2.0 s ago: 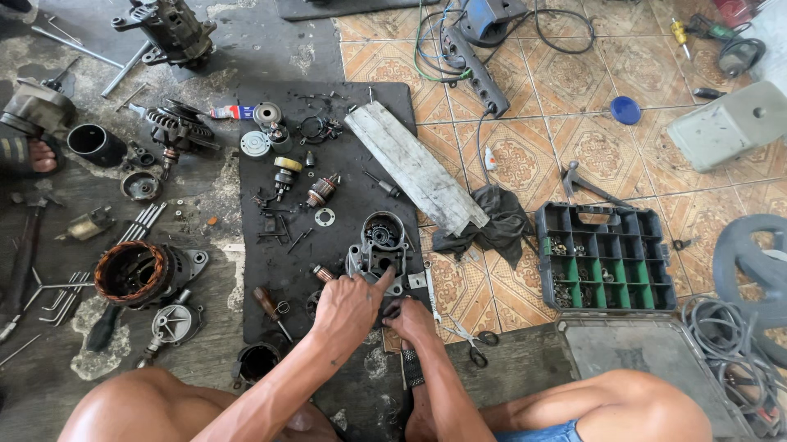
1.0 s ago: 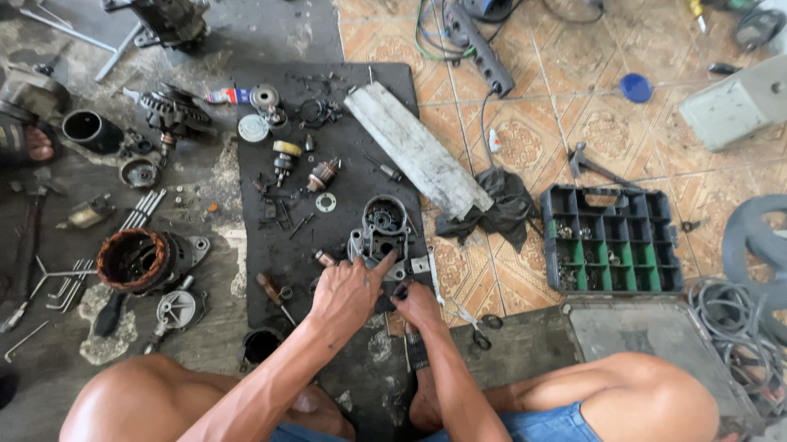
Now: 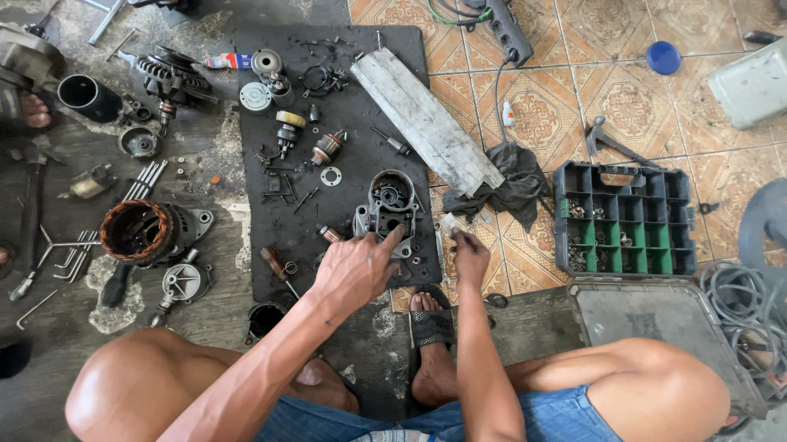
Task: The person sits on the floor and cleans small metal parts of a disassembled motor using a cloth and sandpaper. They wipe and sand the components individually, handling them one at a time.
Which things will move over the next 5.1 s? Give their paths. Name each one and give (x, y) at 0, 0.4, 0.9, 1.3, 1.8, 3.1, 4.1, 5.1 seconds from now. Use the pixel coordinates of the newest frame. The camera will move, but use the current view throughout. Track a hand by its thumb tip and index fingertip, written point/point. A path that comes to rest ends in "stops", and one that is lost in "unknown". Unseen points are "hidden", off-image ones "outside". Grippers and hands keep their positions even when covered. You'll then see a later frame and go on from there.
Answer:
small pale square sheet with a hole: (449, 223) (437, 234) (408, 241) (390, 232) (396, 227) (396, 227) (396, 227) hidden
dark folded piece of sandpaper: (465, 241) (464, 253) (460, 274) (465, 268) (476, 260) hidden hidden hidden
left hand: (392, 269)/(400, 230) (430, 236)/(427, 230) (399, 240)/(398, 237) (388, 230)/(383, 221) (383, 244)/(384, 228) (363, 284)/(358, 256) stops
right hand: (455, 231)/(453, 233) (442, 243)/(438, 245) (450, 278)/(453, 272) (454, 267)/(459, 264) (476, 285)/(476, 269) (438, 304)/(442, 281) stops

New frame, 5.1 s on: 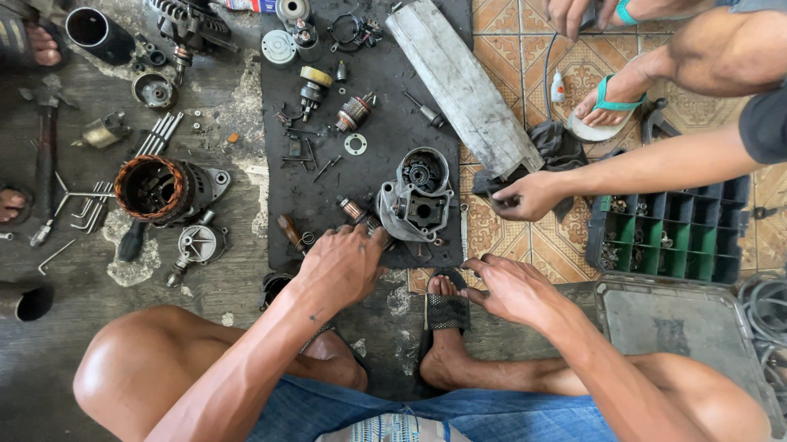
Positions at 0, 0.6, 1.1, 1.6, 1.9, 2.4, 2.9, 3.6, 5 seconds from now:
small pale square sheet with a hole: hidden hidden hidden hidden hidden (491, 224) (441, 257) (434, 266) (432, 265)
dark folded piece of sandpaper: hidden hidden hidden hidden hidden (505, 229) (467, 276) (463, 283) hidden
left hand: (381, 272)/(377, 239) (381, 272)/(377, 239) (379, 272)/(375, 238) (373, 263)/(365, 232) (370, 262)/(367, 233) (381, 281)/(374, 242) (426, 278)/(422, 265) (417, 277)/(412, 284) (424, 275)/(418, 275)
right hand: (465, 293)/(470, 268) (466, 293)/(469, 268) (465, 291)/(469, 268) (450, 242)/(454, 224) (453, 240)/(451, 213) (495, 235)/(494, 245) (442, 282)/(439, 272) (437, 292)/(440, 290) (435, 284)/(436, 287)

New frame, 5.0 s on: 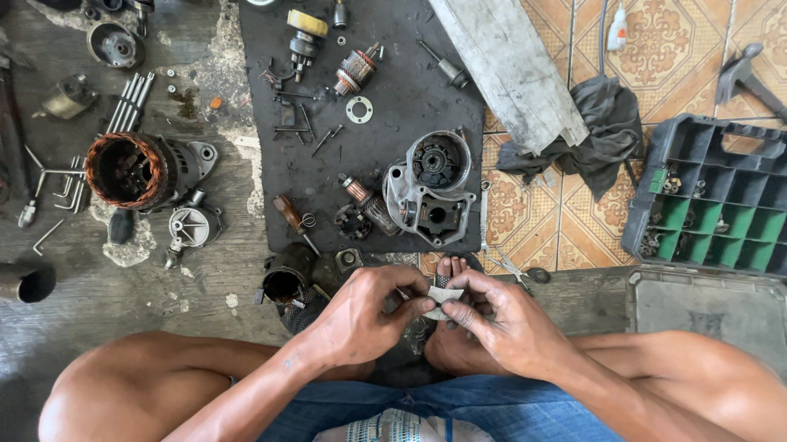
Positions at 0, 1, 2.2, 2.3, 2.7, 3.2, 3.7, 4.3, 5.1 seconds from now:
right hand: (444, 307)/(445, 308) (451, 295)/(445, 299) (447, 303)/(446, 302) (447, 305)/(445, 302) (449, 302)/(448, 301) (450, 307)/(453, 293) (449, 310)/(452, 292) (448, 306)/(450, 290) (449, 298)/(449, 300)

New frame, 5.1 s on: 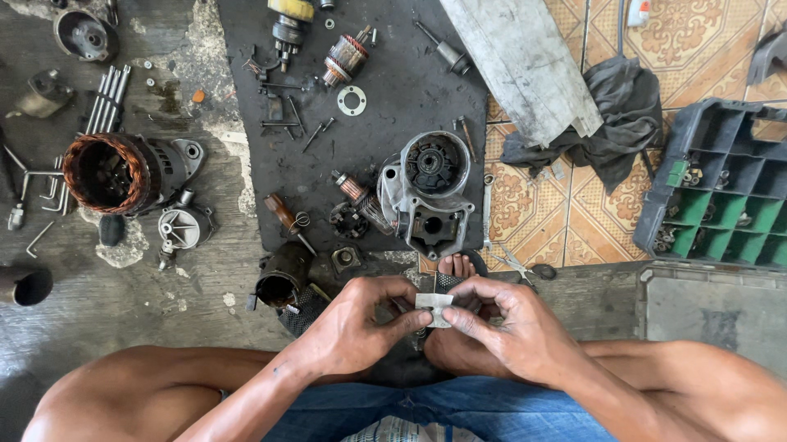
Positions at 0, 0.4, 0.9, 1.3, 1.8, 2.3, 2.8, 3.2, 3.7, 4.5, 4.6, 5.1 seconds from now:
small pale square sheet with a hole: (434, 308) (432, 308) (513, 279) (540, 256) (530, 243) (524, 266) (504, 285) (498, 291) stops
dark folded piece of sandpaper: hidden hidden (532, 270) (567, 254) (566, 249) (552, 264) (524, 274) (514, 281) stops
left hand: (429, 313)/(416, 324) (426, 315)/(413, 320) (396, 333)/(399, 293) (389, 335)/(410, 299) (402, 346)/(407, 299) (388, 322)/(401, 287) (390, 337)/(392, 286) stops
right hand: (445, 315)/(445, 316) (446, 313)/(447, 315) (521, 275)/(530, 284) (550, 259)/(552, 259) (546, 250)/(539, 247) (540, 271)/(544, 269) (515, 282)/(529, 285) (508, 286)/(518, 284) stops

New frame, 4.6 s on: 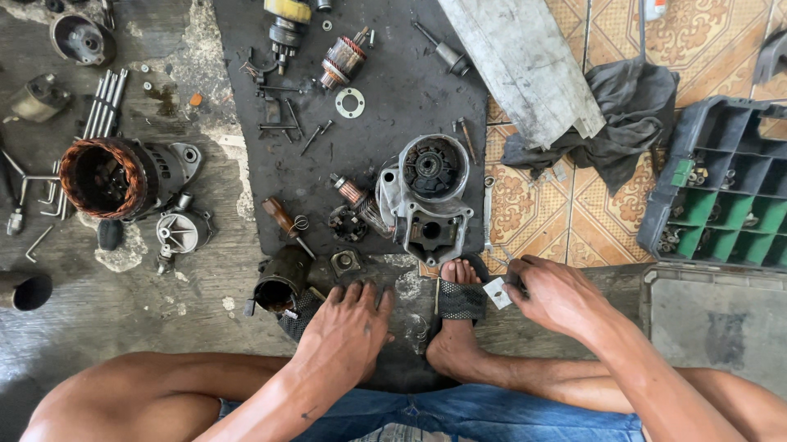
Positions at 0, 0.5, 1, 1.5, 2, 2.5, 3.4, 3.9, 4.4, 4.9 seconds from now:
small pale square sheet with a hole: (498, 292) (498, 292) (498, 292) (498, 293) (498, 293) (498, 293) (499, 226) stops
dark folded piece of sandpaper: (514, 281) (514, 281) (514, 281) (514, 281) (514, 282) (514, 281) (529, 257) (464, 227) (435, 293) (439, 234)
left hand: (387, 339)/(386, 289) (386, 336)/(386, 289) (388, 338)/(386, 289) (387, 337)/(386, 290) (387, 338)/(386, 290) (386, 338)/(385, 288) (392, 342)/(392, 295) (390, 354)/(394, 311) (400, 314)/(402, 312) (370, 304)/(372, 297)
right hand: (508, 287)/(518, 284) (509, 287)/(520, 285) (509, 287)/(518, 284) (508, 287)/(518, 285) (508, 287)/(519, 285) (509, 287)/(520, 284) (515, 260)/(516, 245) (455, 234)/(462, 227) (416, 302)/(410, 296) (423, 239)/(436, 237)

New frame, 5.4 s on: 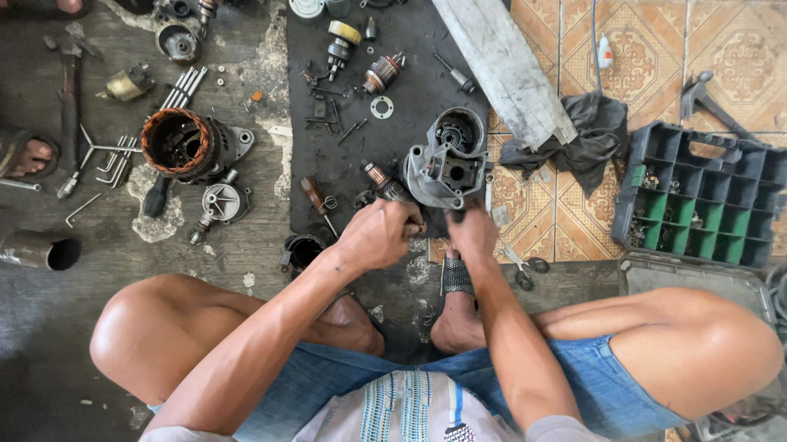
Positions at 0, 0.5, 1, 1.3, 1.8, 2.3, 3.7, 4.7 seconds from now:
dark folded piece of sandpaper: (456, 215) (437, 230) (634, 290) (612, 199) (469, 196) (478, 203) (480, 206) (499, 200)
small metal washer: (426, 219) (417, 201) (463, 171) (472, 183) (434, 180) (442, 188) (453, 207) (437, 185)
left hand: (412, 231)/(413, 233) (414, 200)/(417, 194) (459, 178)/(466, 163) (461, 190)/(464, 183) (435, 177)/(434, 192) (442, 192)/(443, 194) (456, 208)/(454, 216) (434, 186)/(439, 192)
right hand: (442, 217)/(454, 230) (429, 241)/(431, 232) (627, 274)/(652, 263) (606, 198)/(617, 164) (459, 201)/(468, 184) (472, 203)/(465, 191) (461, 211)/(463, 214) (489, 205)/(481, 199)

